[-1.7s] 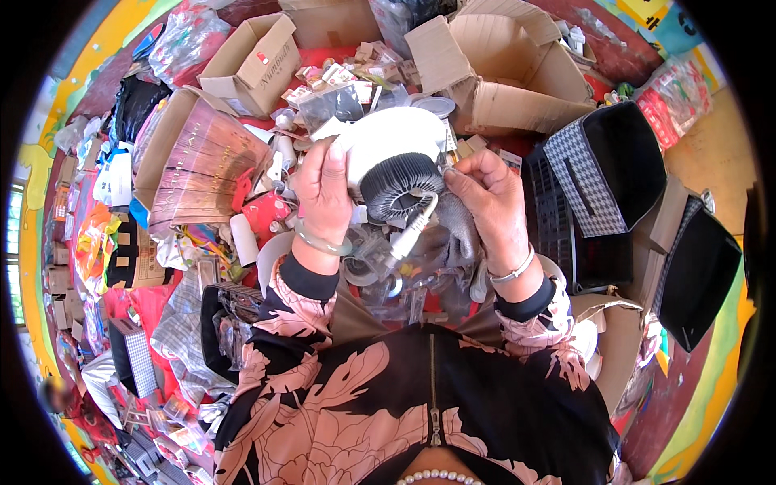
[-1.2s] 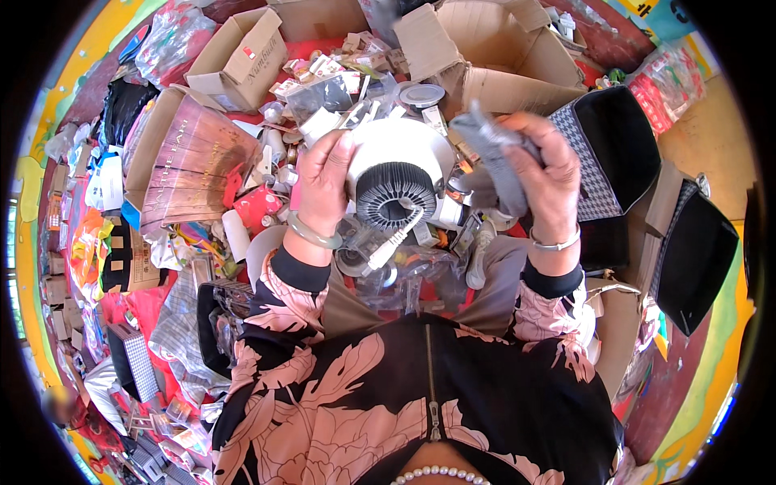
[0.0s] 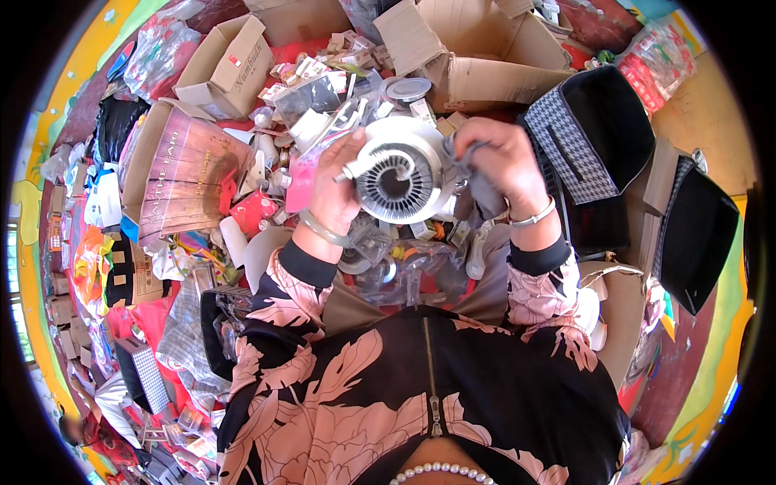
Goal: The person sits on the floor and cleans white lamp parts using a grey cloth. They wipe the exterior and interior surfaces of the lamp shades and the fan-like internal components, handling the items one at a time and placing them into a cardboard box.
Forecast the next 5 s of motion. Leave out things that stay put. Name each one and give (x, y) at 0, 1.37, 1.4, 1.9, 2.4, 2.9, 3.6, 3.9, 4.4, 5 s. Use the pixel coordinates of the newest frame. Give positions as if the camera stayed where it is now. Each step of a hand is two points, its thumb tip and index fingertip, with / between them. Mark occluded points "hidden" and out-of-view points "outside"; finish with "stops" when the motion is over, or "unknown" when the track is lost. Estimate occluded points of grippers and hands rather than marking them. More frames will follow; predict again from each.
white round downlight with dark finned heat sink: (401, 170) (357, 129) (359, 128) (360, 126) (358, 112) (366, 111) (354, 105) (361, 114) (377, 139) (399, 179)
grey cloth: (473, 176) (472, 167) (474, 161) (398, 125) (438, 192) (437, 108) (501, 122) (521, 110) (528, 112) (409, 189)
left hand: (356, 131)/(373, 135) (323, 129)/(337, 116) (324, 130)/(339, 116) (322, 131)/(341, 116) (311, 130)/(327, 117) (317, 124)/(336, 101) (305, 115)/(319, 98) (302, 121)/(324, 107) (314, 116)/(328, 108) (383, 145)/(386, 142)
right hand: (473, 157)/(462, 155) (495, 120)/(479, 96) (498, 102)/(486, 80) (409, 157)/(397, 120) (481, 141)/(464, 121) (426, 137)/(412, 124) (549, 102)/(530, 87) (562, 106)/(544, 90) (532, 122)/(527, 108) (432, 159)/(431, 139)

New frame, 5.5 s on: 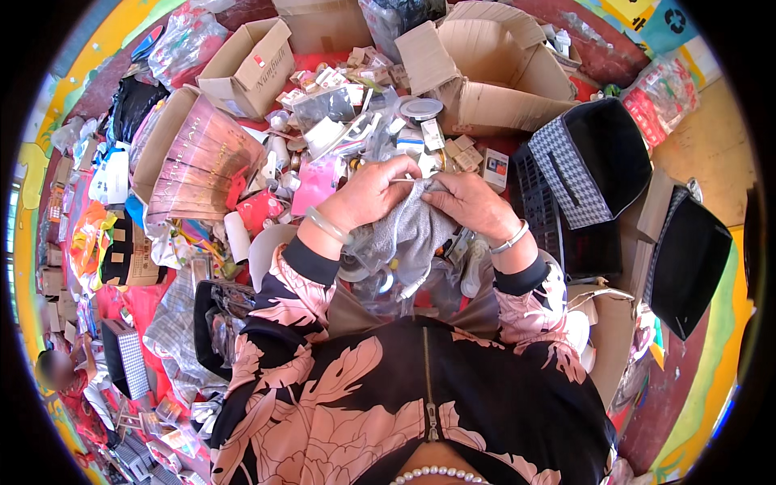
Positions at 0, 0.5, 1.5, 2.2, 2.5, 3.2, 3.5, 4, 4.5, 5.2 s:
white round downlight with dark finned heat sink: (400, 212) (399, 164) (417, 188) (407, 189) (409, 198) (458, 240) (623, 357) (608, 447) (556, 370) (536, 354)
grey cloth: (406, 233) (435, 141) (431, 224) (414, 214) (470, 157) (475, 319) (542, 367) (555, 466) (529, 395) (514, 379)
left hand: (411, 185)/(415, 177) (373, 130)/(409, 132) (438, 207)/(438, 153) (422, 217)/(433, 166) (393, 206)/(410, 152) (400, 201)/(416, 176) (495, 292)/(521, 217) (370, 160)/(380, 167) (366, 176)/(373, 184) (366, 189)/(371, 193)
right hand: (425, 197)/(433, 195) (443, 195)/(433, 178) (434, 181)/(429, 126) (420, 202)/(414, 149) (496, 141)/(490, 128) (486, 265)/(470, 273) (601, 342)/(591, 337) (591, 459)/(589, 459) (543, 373)/(539, 372) (524, 357)/(516, 362)

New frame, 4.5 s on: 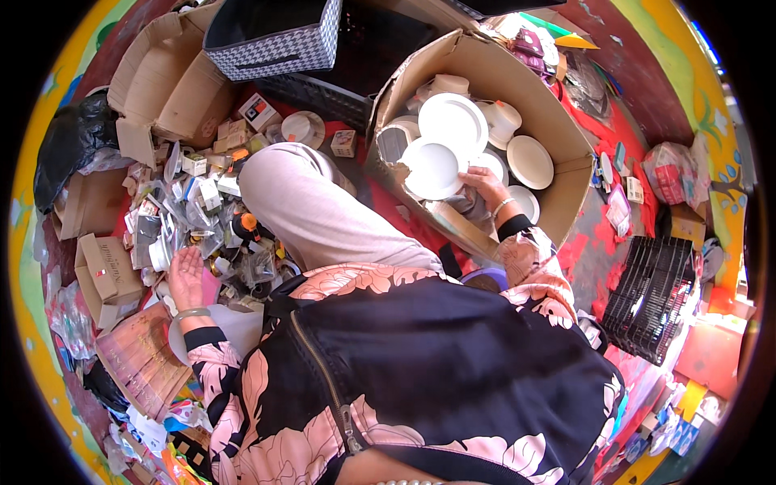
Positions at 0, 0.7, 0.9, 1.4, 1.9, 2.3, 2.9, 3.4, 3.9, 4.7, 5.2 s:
grey cloth: (475, 204) (458, 204) (460, 202) (462, 150) (206, 202) (222, 168) (221, 154) (194, 231) (178, 252) (135, 274) (138, 234)
white round downlight with dark finned heat sink: (171, 167) (171, 167) (171, 167) (171, 167) (171, 167) (171, 167) (190, 138) (135, 216) (123, 251) (131, 254) (136, 256)
left hand: (174, 254)/(185, 250) (183, 259)/(191, 255) (186, 252)/(194, 247) (154, 285)/(158, 281) (166, 313)/(167, 307) (168, 304)/(170, 292) (163, 295)/(167, 285) (145, 293)/(153, 275) (110, 271)/(107, 243) (129, 266)/(125, 244) (124, 258)/(121, 239)
right hand: (460, 175)/(457, 179) (440, 182)/(442, 192) (442, 182)/(448, 188) (439, 115)/(440, 127) (172, 183)/(174, 187) (191, 152)/(195, 153) (206, 129)/(208, 130) (160, 187)/(167, 196) (142, 224)/(150, 236) (160, 288)/(133, 288) (134, 227)/(116, 217)

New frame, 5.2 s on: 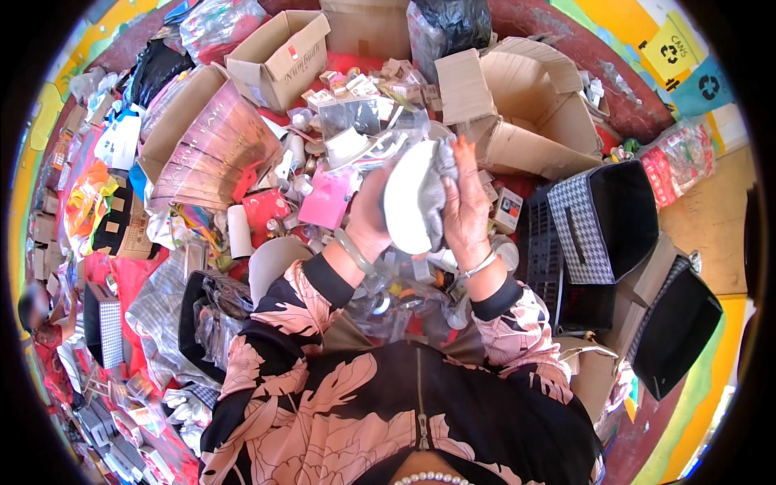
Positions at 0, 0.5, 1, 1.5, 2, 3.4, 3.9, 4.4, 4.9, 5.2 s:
grey cloth: (438, 188) (446, 198) (435, 192) (437, 210) (400, 232) (524, 185) (418, 177) (441, 171) (474, 197) (429, 212)
white round downlight with dark finned heat sink: (413, 196) (421, 214) (416, 205) (410, 193) (424, 193) (408, 177) (397, 181) (429, 228) (392, 165) (404, 173)
left hand: (401, 169)/(422, 155) (404, 172)/(435, 171) (401, 172)/(422, 164) (393, 163)/(416, 154) (400, 177)/(423, 170) (376, 145)/(408, 135) (361, 150)/(395, 134) (424, 189)/(446, 186) (402, 171)/(381, 129) (418, 186)/(403, 146)
right hand: (443, 179)/(453, 146) (465, 182)/(461, 156) (435, 176)/(443, 161) (430, 202)/(440, 193) (391, 231)/(399, 216) (548, 158)/(543, 156) (419, 200)/(418, 172) (442, 191)/(442, 166) (510, 169)/(482, 157) (440, 204)/(443, 176)

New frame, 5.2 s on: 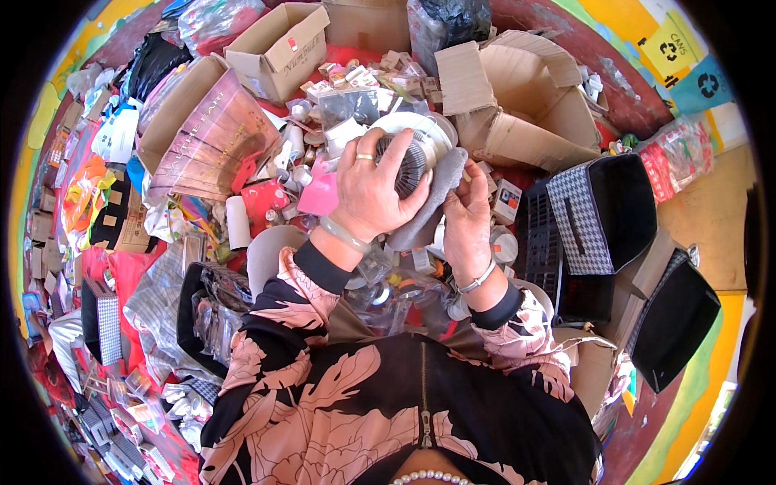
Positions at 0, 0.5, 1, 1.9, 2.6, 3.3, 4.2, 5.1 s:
grey cloth: (433, 198) (443, 204) (453, 204) (424, 201) (465, 202) (434, 212) stops
white round downlight with dark finned heat sink: (410, 158) (418, 163) (420, 171) (400, 136) (428, 179) (422, 154) stops
left hand: (423, 171)/(409, 130) (435, 185)/(432, 141) (434, 199)/(438, 155) (406, 142)/(385, 105) (444, 204)/(451, 164) (433, 170)/(421, 126) stops
right hand: (444, 190)/(447, 162) (460, 185)/(454, 165) (469, 165)/(451, 159) (440, 195)/(430, 183) (474, 171)/(466, 162) (449, 193)/(445, 182) (445, 195)/(440, 179) (442, 193)/(437, 182)

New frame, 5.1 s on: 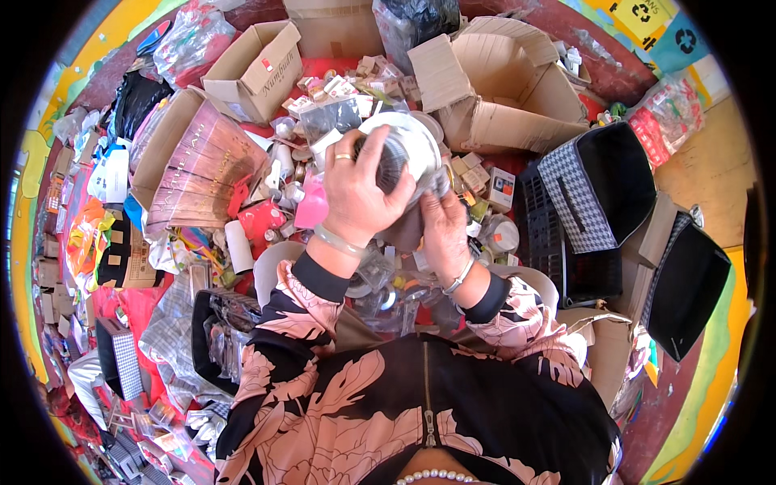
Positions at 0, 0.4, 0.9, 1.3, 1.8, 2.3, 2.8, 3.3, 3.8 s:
grey cloth: (418, 209) (465, 178) (459, 185) (484, 196) (474, 207) (472, 216) (474, 216) (460, 208) (460, 210)
white round downlight with dark finned heat sink: (400, 155) (426, 180) (432, 222) (427, 211) (421, 218) (429, 234) stops
left hand: (407, 168)/(387, 127) (439, 205)/(418, 148) (426, 203)/(429, 181) (411, 195)/(420, 178) (413, 197)/(417, 179) (420, 220)/(427, 192) (427, 219)/(432, 189) (431, 221)/(435, 202) (430, 225)/(441, 212)
right hand: (425, 192)/(418, 182) (465, 160)/(455, 149) (456, 184)/(448, 175) (496, 163)/(483, 146) (470, 201)/(465, 192) (461, 205)/(455, 197) (467, 208)/(459, 200) (453, 197)/(450, 197) (453, 203)/(448, 199)

